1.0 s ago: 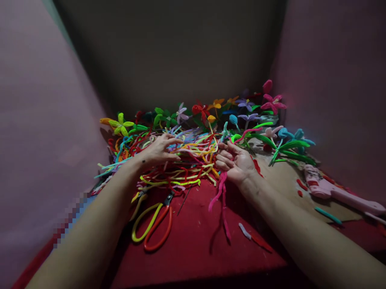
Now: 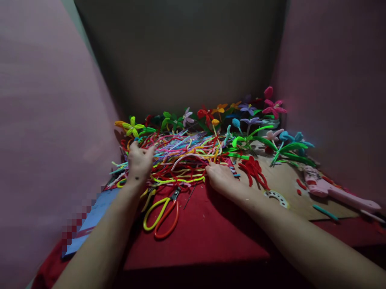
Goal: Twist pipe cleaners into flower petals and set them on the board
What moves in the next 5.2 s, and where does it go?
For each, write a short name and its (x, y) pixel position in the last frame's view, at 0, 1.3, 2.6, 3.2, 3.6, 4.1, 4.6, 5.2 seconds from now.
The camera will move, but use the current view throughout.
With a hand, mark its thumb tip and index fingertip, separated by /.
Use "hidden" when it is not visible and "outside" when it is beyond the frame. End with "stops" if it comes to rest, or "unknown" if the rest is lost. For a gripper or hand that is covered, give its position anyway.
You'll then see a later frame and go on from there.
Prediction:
pale yellow pipe cleaner: hidden (207, 157) (208, 162) (208, 163) (207, 167) (202, 162) (198, 160) (196, 160)
left hand: (162, 149)/(157, 142) (201, 157)/(203, 157) (202, 162)/(201, 156) (207, 164)/(206, 161) (206, 166)/(203, 167) (205, 165)/(202, 165) stops
right hand: (212, 173)/(208, 175) (214, 155)/(213, 156) (237, 142)/(235, 138) (212, 160)/(209, 159) (211, 168)/(208, 164) (207, 171)/(201, 169) (204, 177)/(199, 184) (204, 177)/(201, 177)

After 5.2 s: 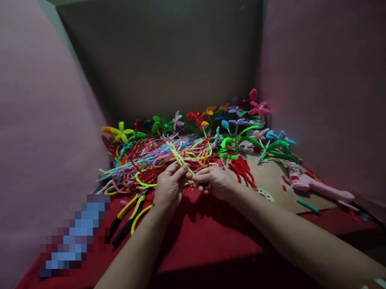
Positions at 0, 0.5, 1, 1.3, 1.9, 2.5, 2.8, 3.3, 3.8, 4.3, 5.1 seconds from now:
left hand: (190, 166)/(189, 165) (188, 165)/(187, 166) (189, 166)/(188, 166) (189, 166)/(189, 166) (184, 163)/(184, 165) (157, 156)/(158, 158) (193, 172)/(193, 173) (192, 170)/(188, 178) (188, 169)/(189, 170) (192, 169)/(190, 172) (192, 170)/(190, 170)
right hand: (191, 179)/(188, 180) (190, 181)/(191, 182) (193, 179)/(189, 178) (191, 179)/(190, 181) (187, 183)/(191, 190) (190, 182)/(192, 186) (190, 181)/(191, 187) (191, 183)/(192, 182) (191, 183)/(191, 184) stops

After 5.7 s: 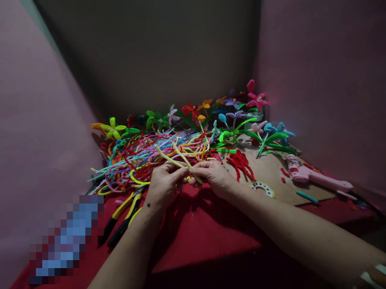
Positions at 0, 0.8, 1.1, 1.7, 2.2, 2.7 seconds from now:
pale yellow pipe cleaner: (189, 167) (188, 170) (184, 174) (184, 170) (182, 176) (183, 165)
left hand: (192, 168)/(191, 168) (190, 173)/(190, 178) (190, 176)/(187, 182) (186, 170)/(185, 164) (187, 175)/(189, 173) (186, 172)/(186, 174)
right hand: (191, 171)/(191, 177) (190, 177)/(194, 183) (191, 180)/(191, 187) (190, 169)/(186, 174) (189, 173)/(188, 180) (188, 174)/(187, 180)

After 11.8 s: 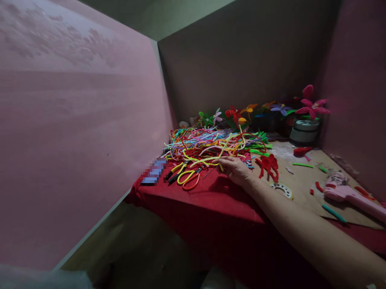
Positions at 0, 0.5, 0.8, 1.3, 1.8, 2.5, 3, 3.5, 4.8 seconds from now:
pale yellow pipe cleaner: (217, 163) (218, 161) (217, 160) (222, 152) (220, 151) (210, 166) (218, 162) (217, 159) (221, 162)
right hand: (219, 161)/(216, 161) (219, 162)/(215, 162) (219, 160)/(217, 161) (220, 156)/(219, 160) (220, 154)/(221, 161) (219, 158)/(214, 153) (218, 161)/(220, 167) (216, 163)/(218, 167) (216, 160)/(216, 166)

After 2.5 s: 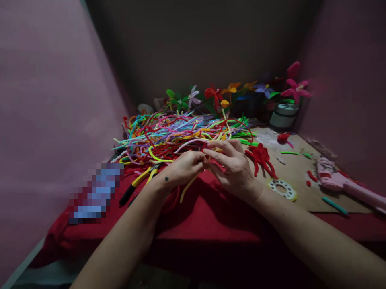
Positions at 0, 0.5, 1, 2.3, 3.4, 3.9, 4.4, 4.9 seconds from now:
pale yellow pipe cleaner: (198, 173) (208, 166) (207, 163) (212, 166) (210, 168) (211, 168) (209, 169) (214, 159)
left hand: (208, 165)/(208, 170) (210, 161)/(207, 167) (208, 156)/(205, 160) (213, 155)/(210, 160) (208, 155)/(208, 152) (212, 154)/(208, 159) (208, 154)/(207, 160) (210, 152)/(212, 148)
right hand: (210, 162)/(203, 155) (208, 166)/(213, 173) (207, 169)/(209, 173) (204, 164)/(205, 172) (204, 170)/(207, 175) (206, 171)/(205, 173) (208, 163)/(208, 170) (212, 158)/(216, 161)

